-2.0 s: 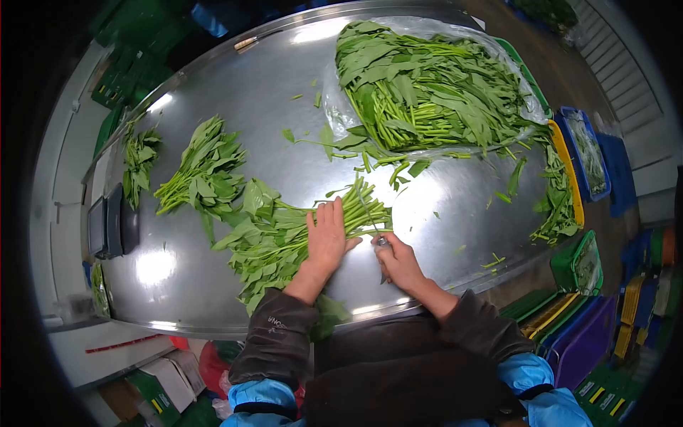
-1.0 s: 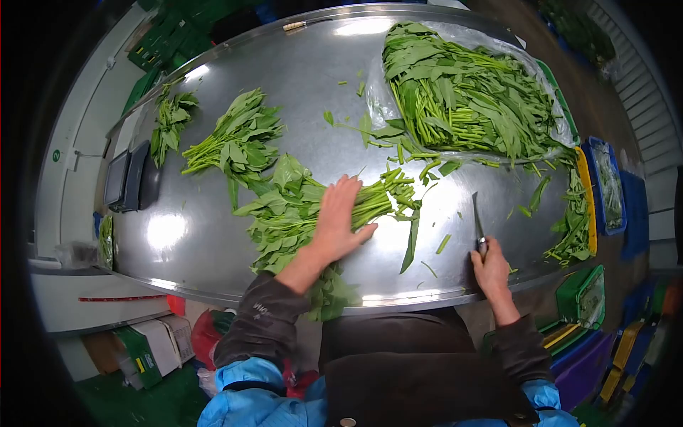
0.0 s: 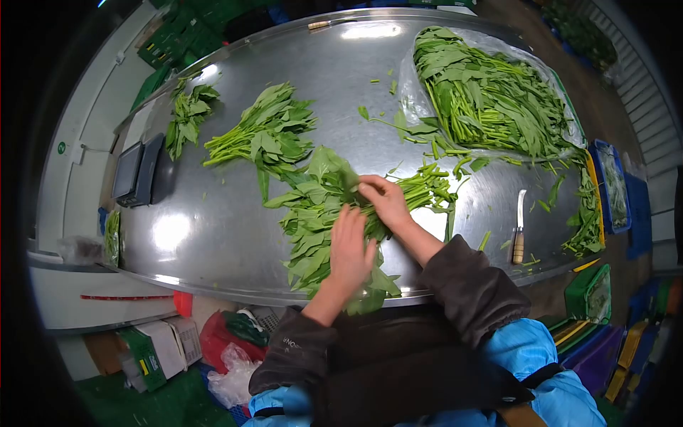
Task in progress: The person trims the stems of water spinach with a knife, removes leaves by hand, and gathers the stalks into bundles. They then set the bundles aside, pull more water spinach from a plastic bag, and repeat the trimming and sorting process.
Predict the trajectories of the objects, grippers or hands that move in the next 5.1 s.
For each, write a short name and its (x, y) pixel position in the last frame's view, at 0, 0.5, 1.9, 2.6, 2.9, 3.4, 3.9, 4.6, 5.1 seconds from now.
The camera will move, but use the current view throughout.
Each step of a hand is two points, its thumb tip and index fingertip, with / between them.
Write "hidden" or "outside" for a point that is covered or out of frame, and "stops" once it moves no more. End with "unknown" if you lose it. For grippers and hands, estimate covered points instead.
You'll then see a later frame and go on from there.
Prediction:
bunch of water spinach: (350, 213) (360, 203) (371, 206) (430, 193) (395, 231) (415, 218) (426, 217) (431, 216) (435, 225)
narrow water spinach leaf: (352, 184) (500, 142) (528, 209) stops
left hand: (375, 243)/(366, 215) (377, 230)/(359, 200) (349, 242)/(338, 197) (372, 224)/(396, 182) (351, 254)/(369, 217) (384, 223)/(431, 199) (382, 224)/(424, 202) (386, 218)/(426, 197) (390, 230)/(433, 207)
right hand: (363, 183)/(356, 182) (497, 148)/(493, 151) (443, 255)/(436, 255) (473, 201)/(477, 183) (448, 267)/(444, 259) (435, 191)/(444, 180) (506, 176)/(507, 177) (518, 169)/(509, 177) (513, 156)/(497, 156)

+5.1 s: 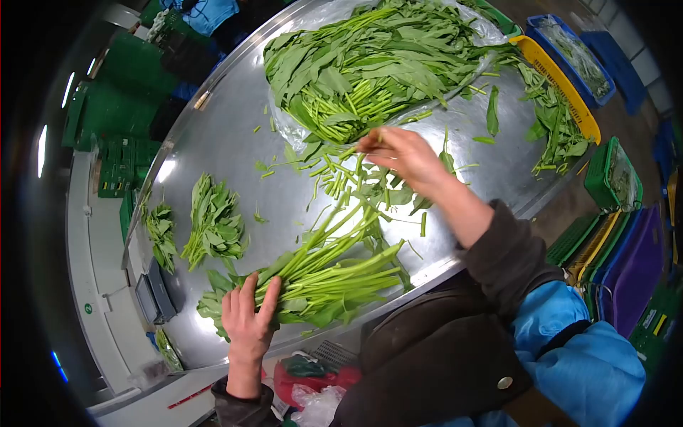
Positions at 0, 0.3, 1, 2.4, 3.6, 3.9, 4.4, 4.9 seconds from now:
bunch of water spinach: (301, 281) (302, 272) (308, 270) (288, 256) (288, 261) (304, 269) (256, 298) (284, 312)
left hand: (267, 304)/(277, 278) (262, 302)/(258, 276) (283, 305)/(231, 261) (282, 296)/(230, 259) (272, 307)/(246, 272) (279, 310)/(270, 276) (266, 334)/(263, 306) (288, 347)/(295, 321)
right hand: (368, 145)/(355, 154) (355, 204)/(349, 200) (354, 235)/(343, 235) (327, 267)/(310, 244) (370, 208)/(359, 187) (336, 201)/(327, 197) (358, 252)/(350, 246) (310, 262)/(290, 249)

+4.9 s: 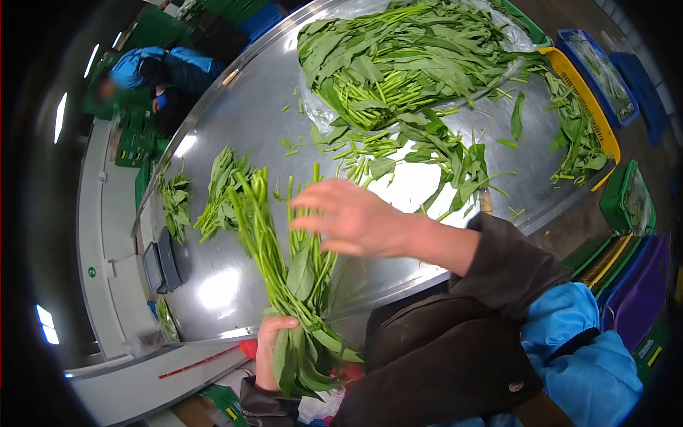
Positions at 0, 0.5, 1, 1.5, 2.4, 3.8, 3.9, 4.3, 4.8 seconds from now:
bunch of water spinach: (292, 286) (318, 287) (309, 281) (310, 285) (303, 302) (346, 303) (345, 305) stops
left hand: (291, 322)/(302, 298) (313, 328)/(315, 295) (303, 324)/(307, 287) (300, 324)/(305, 293) (292, 329)/(307, 309) (344, 334)/(350, 308) stops
right hand: (327, 234)/(310, 218) (373, 143)/(370, 137) (391, 180)/(388, 164) (389, 170)/(391, 171) (376, 269)/(370, 265) (350, 276)/(337, 269) (351, 296)/(342, 292) (354, 311)/(352, 307) (354, 305)/(346, 286)

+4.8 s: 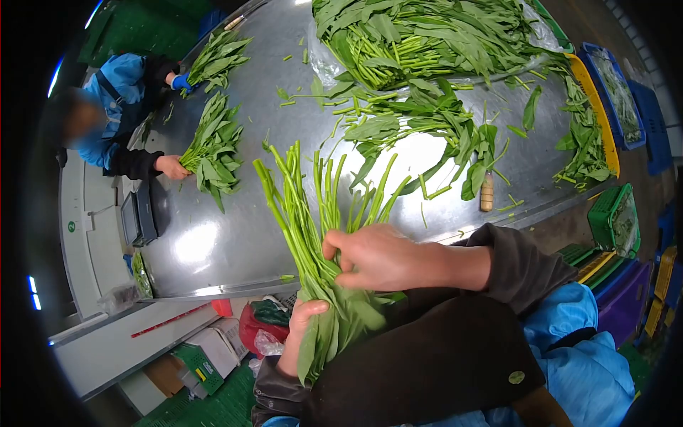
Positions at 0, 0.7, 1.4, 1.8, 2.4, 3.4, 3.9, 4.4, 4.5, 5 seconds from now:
bunch of water spinach: (326, 272) (324, 269) (316, 264) (307, 263) (303, 270) (286, 277) (291, 277) (292, 272) (287, 269) (189, 230)
left hand: (324, 302)/(334, 271) (324, 304)/(333, 270) (304, 298)/(315, 264) (284, 309)/(294, 272) (272, 314)/(288, 278) (255, 323)/(267, 290) (258, 318)/(272, 289) (259, 316)/(274, 284) (255, 315)/(269, 282) (190, 281)/(184, 247)
right hand: (343, 275)/(336, 253) (344, 281)/(348, 272) (315, 246)/(316, 245) (290, 146)/(288, 100) (261, 187)/(270, 179) (251, 200)/(256, 207) (266, 194)/(279, 201) (263, 183)/(268, 192) (266, 164)/(265, 172) (294, 218)/(275, 204)

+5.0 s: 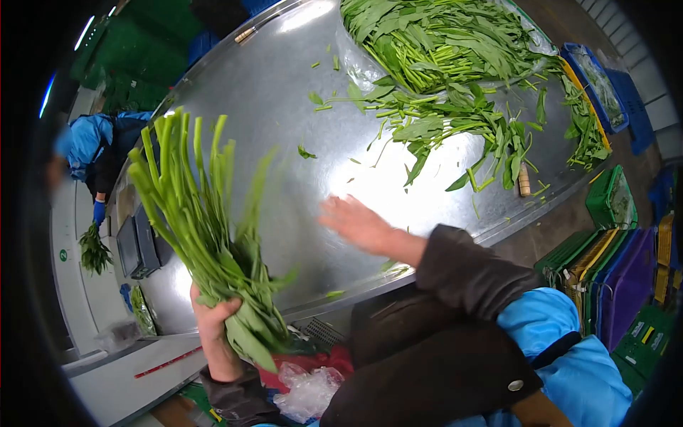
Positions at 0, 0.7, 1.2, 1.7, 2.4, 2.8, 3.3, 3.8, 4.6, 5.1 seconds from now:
bunch of water spinach: (219, 246) (287, 233) (282, 239) (282, 248) (314, 217) (295, 205) (249, 186) (305, 217) (293, 185) (314, 226)
left hand: (238, 303)/(223, 261) (298, 276)/(268, 253) (364, 270)/(360, 261) (332, 239)/(333, 234) (357, 264)/(364, 255) (310, 302)/(315, 286) (282, 258)/(284, 259) (354, 245)/(351, 235) (305, 286)/(304, 282) (360, 254)/(361, 247)
right hand: (350, 223)/(328, 208) (390, 181)/(393, 178) (321, 130)/(320, 126) (300, 207)/(297, 195) (364, 219)/(367, 231) (369, 205)/(362, 187) (308, 193)/(312, 192) (343, 232)/(354, 238) (372, 122)/(375, 133) (357, 242)/(364, 252)

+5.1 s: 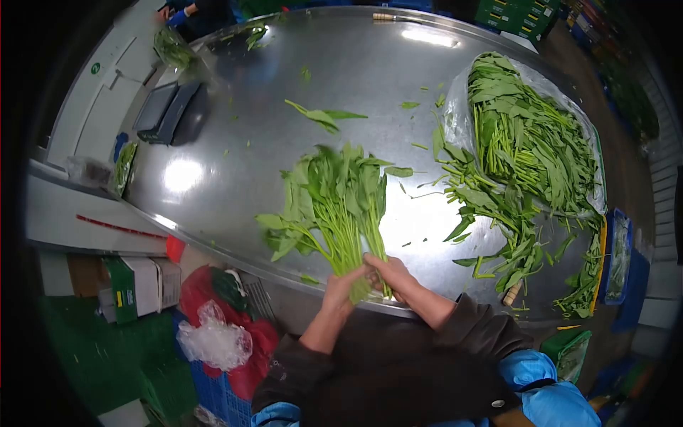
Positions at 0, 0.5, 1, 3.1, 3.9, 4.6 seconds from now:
bunch of water spinach: (339, 216) (337, 219) (343, 184) (421, 198) (290, 79) (276, 70)
small water spinach sprig: (323, 115) (323, 115) (323, 115) (323, 115) (328, 92) (334, 116)
left hand: (361, 264)/(363, 258) (340, 263)/(352, 263) (259, 250)/(269, 246) (409, 242)/(431, 241) (240, 98)/(242, 84) (256, 97)/(256, 69)
right hand: (365, 253)/(363, 264) (363, 264)/(360, 263) (436, 176)/(432, 182) (344, 260)/(342, 259) (330, 116)/(336, 95) (360, 123)/(353, 115)

